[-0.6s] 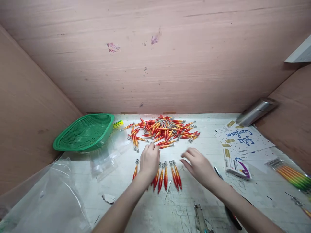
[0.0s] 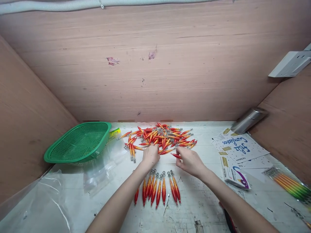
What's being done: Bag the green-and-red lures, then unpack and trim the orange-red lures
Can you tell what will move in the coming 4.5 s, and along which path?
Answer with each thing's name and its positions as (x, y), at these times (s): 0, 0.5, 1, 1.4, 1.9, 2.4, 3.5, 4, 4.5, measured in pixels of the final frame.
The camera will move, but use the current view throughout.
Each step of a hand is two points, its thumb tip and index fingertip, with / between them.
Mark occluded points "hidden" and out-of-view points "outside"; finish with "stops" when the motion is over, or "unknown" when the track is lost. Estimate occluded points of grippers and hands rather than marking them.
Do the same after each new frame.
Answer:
orange-red squid lure: hidden (162, 154) (171, 154) (189, 183) (186, 195) (185, 196) (131, 186) hidden hidden
orange-red squid lure: (177, 156) (196, 167) (198, 171) (202, 184) (196, 199) (194, 198) (180, 184) stops
left hand: (160, 153)/(157, 150) (163, 154)/(160, 155) (171, 153)/(169, 155) (188, 186)/(185, 178) (185, 204)/(182, 193) (188, 208)/(181, 195) (138, 187)/(132, 182) (154, 176)/(154, 168) (172, 147)/(168, 145)
right hand: (180, 159)/(178, 159) (194, 167)/(199, 171) (198, 176)/(195, 174) (198, 189)/(191, 183) (195, 207)/(187, 202) (195, 204)/(186, 199) (181, 186)/(181, 186) (189, 160)/(189, 160) (177, 143)/(179, 143)

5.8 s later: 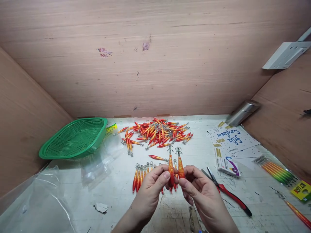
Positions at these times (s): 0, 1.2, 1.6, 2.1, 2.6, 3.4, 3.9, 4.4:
red-and-black pliers: (222, 188) (216, 186) (216, 189) (188, 191) (186, 191) (183, 192) (183, 194) (183, 195)
orange-red squid lure: (171, 170) (169, 174) stops
left hand: (170, 172)/(176, 176) (169, 175)/(174, 181) (168, 174)/(176, 180) (171, 176)/(175, 181) (170, 178)/(176, 182) (169, 181)/(174, 177) (167, 180)/(175, 186) unknown
right hand: (180, 178)/(179, 180) (203, 186)/(210, 187) (212, 191)/(213, 195) (183, 196)/(180, 199) (184, 197)/(182, 203) (183, 198)/(178, 199) (183, 199)/(179, 201) (182, 200)/(179, 206)

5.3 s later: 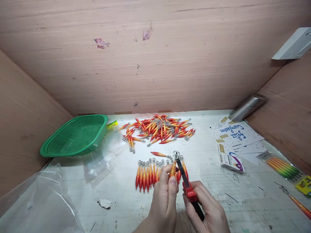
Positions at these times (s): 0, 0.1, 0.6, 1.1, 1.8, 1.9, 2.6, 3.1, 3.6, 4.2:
red-and-black pliers: (190, 192) (190, 192) (191, 192) (195, 190) (212, 186) (213, 185) (211, 183) (211, 182) (209, 180) (207, 180)
left hand: (171, 177)/(175, 170) (171, 178)/(174, 169) (172, 177)/(174, 165) (171, 171)/(177, 169) (173, 174)/(177, 167) (171, 172)/(176, 166) (170, 172)/(175, 162) (172, 173)/(178, 163) (171, 172)/(177, 164) (172, 170)/(177, 164)
right hand: (187, 196)/(186, 204) (187, 196)/(185, 204) (187, 195)/(185, 202) (194, 197)/(192, 199) (209, 194)/(209, 192) (210, 192)/(211, 191) (207, 192)/(211, 195) (205, 190)/(214, 198) (203, 188)/(210, 194) (203, 187)/(210, 195)

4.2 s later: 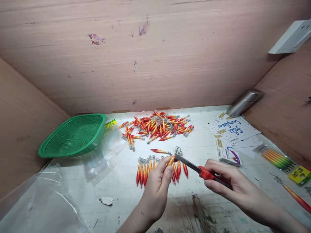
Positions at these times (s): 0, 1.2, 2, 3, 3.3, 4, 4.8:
red-and-black pliers: (206, 173) hidden (224, 171) (224, 171) (224, 171) (224, 171) (216, 174)
orange-red squid lure: (170, 163) (131, 171) (133, 174) stops
orange-red squid lure: (159, 151) (161, 142) (204, 160) (190, 176) (190, 177) (190, 176) (178, 173)
orange-red squid lure: hidden hidden (170, 151) (182, 178) (182, 178) (177, 179) (168, 177)
left hand: (172, 166)/(176, 159) (132, 165)/(132, 161) (170, 150)/(172, 148) (185, 180)/(181, 174) (185, 180)/(181, 174) (189, 179)/(184, 175) (178, 175)/(174, 173)
right hand: (203, 180)/(209, 188) (160, 143)/(162, 142) (207, 167)/(203, 164) (193, 184)/(186, 178) (191, 187)/(187, 181) (191, 189)/(194, 186) (214, 180)/(212, 178)

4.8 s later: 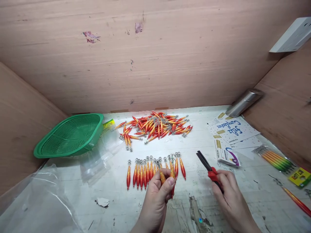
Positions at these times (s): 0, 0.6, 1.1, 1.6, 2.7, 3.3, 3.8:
red-and-black pliers: (214, 175) (193, 190) (191, 193) (189, 192) (190, 196) (193, 194) (194, 195)
orange-red squid lure: (173, 177) (174, 179) (174, 180) (172, 179) (173, 179) (172, 183) (172, 185)
right hand: (211, 182)/(210, 180) (190, 195)/(192, 205) (187, 197)/(187, 206) (186, 197)/(186, 206) (186, 201)/(185, 208) (190, 199)/(191, 209) (190, 200)/(192, 209)

